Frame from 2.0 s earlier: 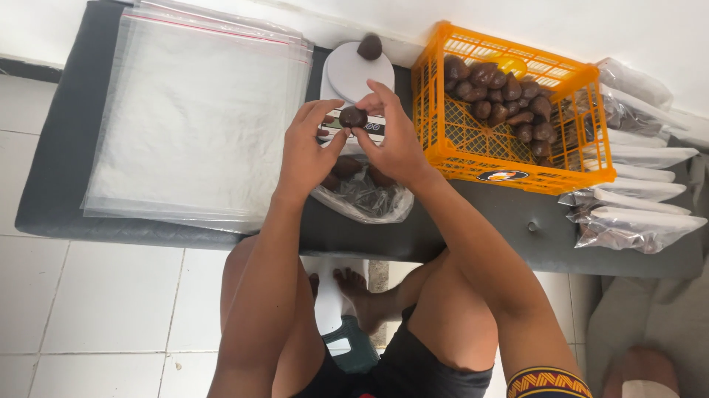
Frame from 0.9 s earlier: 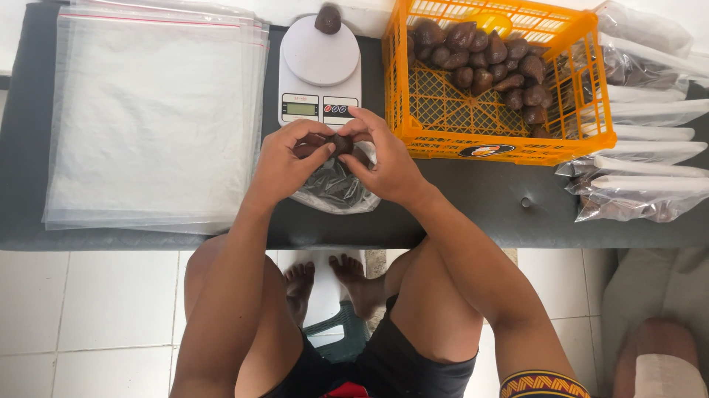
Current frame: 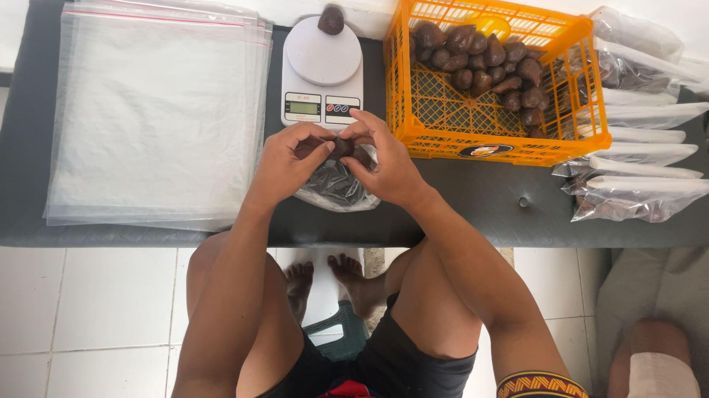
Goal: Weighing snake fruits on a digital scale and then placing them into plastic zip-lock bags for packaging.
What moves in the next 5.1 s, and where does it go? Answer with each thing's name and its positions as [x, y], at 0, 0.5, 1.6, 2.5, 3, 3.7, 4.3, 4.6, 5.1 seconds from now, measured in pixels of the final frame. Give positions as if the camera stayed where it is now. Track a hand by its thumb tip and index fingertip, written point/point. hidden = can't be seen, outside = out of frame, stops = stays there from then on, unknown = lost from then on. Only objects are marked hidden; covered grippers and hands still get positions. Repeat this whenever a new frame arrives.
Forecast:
clear zip-lock bag with snake fruits: [337, 184] [337, 184] [337, 184] [337, 184] [337, 184] [337, 184] [337, 184] [324, 172] [327, 175]
brown snake fruit: [342, 147] [344, 150] [343, 168] [347, 185] stops
brown snake fruit: [331, 20] [331, 20] [331, 20] [331, 20] [330, 23] [339, 123] [324, 173] stops
left hand: [332, 143]/[331, 137] [342, 149]/[334, 141] [292, 133]/[314, 127] [276, 114]/[300, 105] [278, 112]/[278, 87] [297, 125]/[305, 113] [279, 133]/[295, 125] [249, 142]/[260, 115] [262, 158]/[268, 157]
right hand: [344, 159]/[353, 108] [345, 163]/[351, 113] [349, 180]/[335, 158] [346, 117]/[351, 134] [338, 39]/[332, 8] [334, 136]/[345, 114] [316, 183]/[333, 171] [376, 162]/[381, 171] [387, 175]/[386, 179]

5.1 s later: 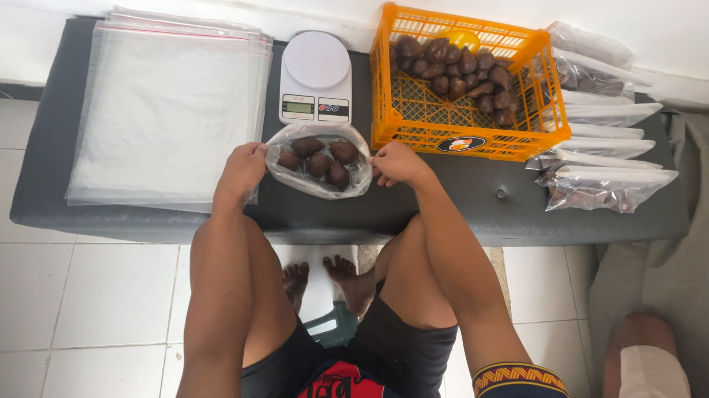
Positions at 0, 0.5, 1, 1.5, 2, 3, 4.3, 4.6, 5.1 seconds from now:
clear zip-lock bag with snake fruits: [318, 160] [322, 170] [319, 153] [319, 147] [327, 142] [329, 144] [313, 149] [308, 140] [313, 146]
left hand: [260, 147]/[266, 149] [289, 164]/[278, 161] [250, 156]/[246, 149] [257, 149]/[249, 150] [252, 148]/[246, 134] [274, 151]/[280, 146] [254, 140]/[248, 137] [244, 138]/[258, 137] [265, 155]/[262, 150]
right hand: [372, 163]/[372, 168] [359, 169]/[359, 163] [376, 152]/[373, 139] [379, 147]/[383, 136] [399, 135]/[398, 128] [376, 134]/[367, 123] [378, 142]/[375, 129] [363, 147]/[354, 132] [365, 155]/[366, 136]

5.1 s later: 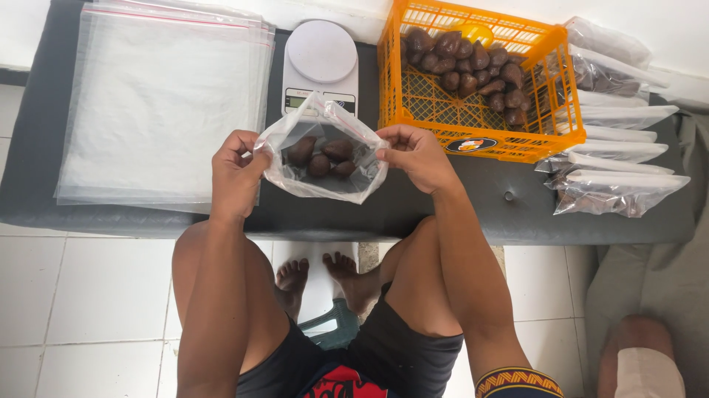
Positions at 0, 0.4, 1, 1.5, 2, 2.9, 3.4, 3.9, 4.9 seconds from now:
clear zip-lock bag with snake fruits: [320, 150] [315, 151] [320, 153] [324, 140] [330, 146] [329, 146] [336, 153] [335, 153] [216, 10]
left hand: [267, 156]/[263, 150] [228, 150]/[224, 140] [235, 154]/[227, 150] [264, 153]/[264, 145] [265, 151]/[271, 147] [268, 155]/[269, 152] [271, 162]/[263, 156] [242, 161]/[244, 152] [93, 19]/[97, 17]
right hand: [373, 158]/[374, 137] [399, 136]/[397, 125] [415, 139]/[409, 130] [402, 130]/[395, 117] [405, 134]/[405, 124] [408, 127]/[395, 116] [403, 138]/[410, 114] [432, 140]/[427, 126] outside

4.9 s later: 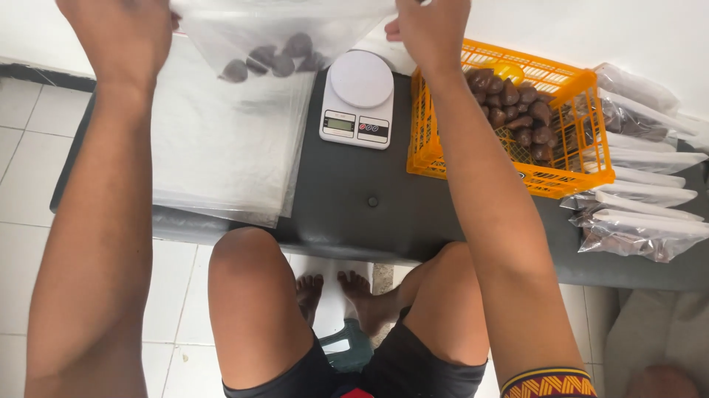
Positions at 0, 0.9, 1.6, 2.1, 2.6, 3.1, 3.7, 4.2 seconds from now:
clear zip-lock bag with snake fruits: [282, 39] [294, 100] [291, 101] [299, 103] [303, 107] [308, 105] [319, 105] [317, 101]
left hand: [174, 40]/[178, 39] [229, 141]/[236, 123] [211, 137]/[208, 131] [235, 148]/[228, 135] [239, 145]/[239, 135] [275, 147]/[268, 138] [251, 138]/[242, 130] [240, 154]/[241, 141]
right hand: outside [370, 118]/[364, 107] [378, 118]/[369, 108] [383, 129]/[384, 124] [379, 142]/[377, 124] [365, 136]/[372, 133] [395, 126]/[400, 115] [407, 128]/[402, 122]

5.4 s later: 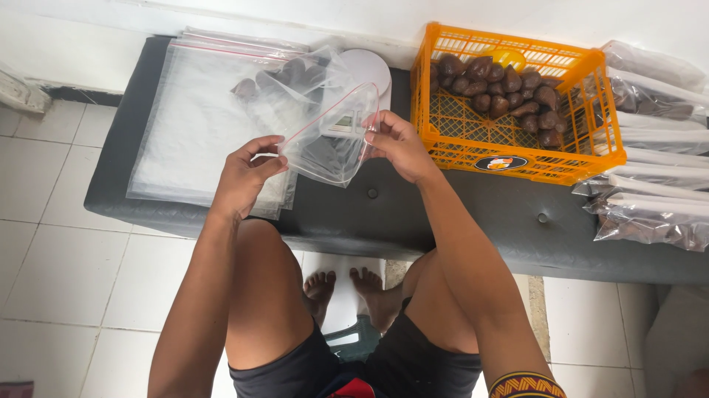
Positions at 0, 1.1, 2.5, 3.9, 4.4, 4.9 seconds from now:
clear zip-lock bag with snake fruits: [310, 113] [309, 102] [325, 112] [307, 101] [275, 72] [229, 60]
left hand: [285, 162]/[279, 142] [232, 145]/[226, 138] [387, 124]/[406, 123] [256, 155]/[236, 140] unknown
right hand: [363, 135]/[361, 126] [406, 120]/[402, 115] [408, 142]/[401, 138] [414, 96]/[417, 89] outside [348, 33]/[353, 21]

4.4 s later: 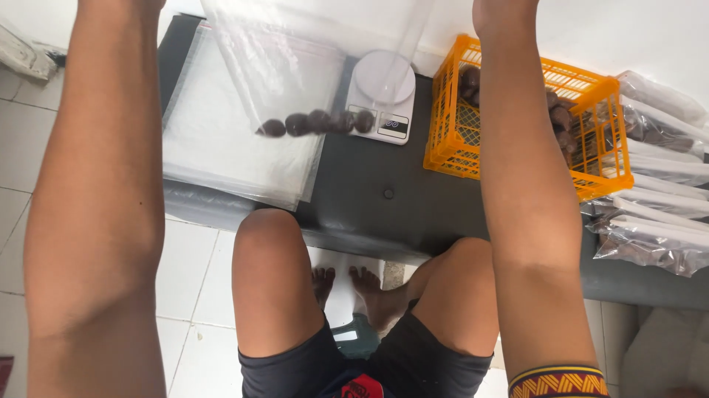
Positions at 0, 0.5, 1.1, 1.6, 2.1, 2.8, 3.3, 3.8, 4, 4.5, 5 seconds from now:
clear zip-lock bag with snake fruits: [314, 66] [273, 49] [289, 123] [294, 125] [293, 130] [292, 122] [288, 121] [296, 125] [296, 125] [304, 122] [305, 125]
right hand: [434, 9]/outside [397, 37]/[405, 26] [376, 155]/[378, 157] [293, 109]/[300, 81] [294, 113]/[298, 86] [295, 135]/[299, 110] [315, 166]/[318, 136] [374, 197]/[365, 183] [372, 188]/[369, 185] [373, 164]/[370, 164] [372, 172]/[372, 169]

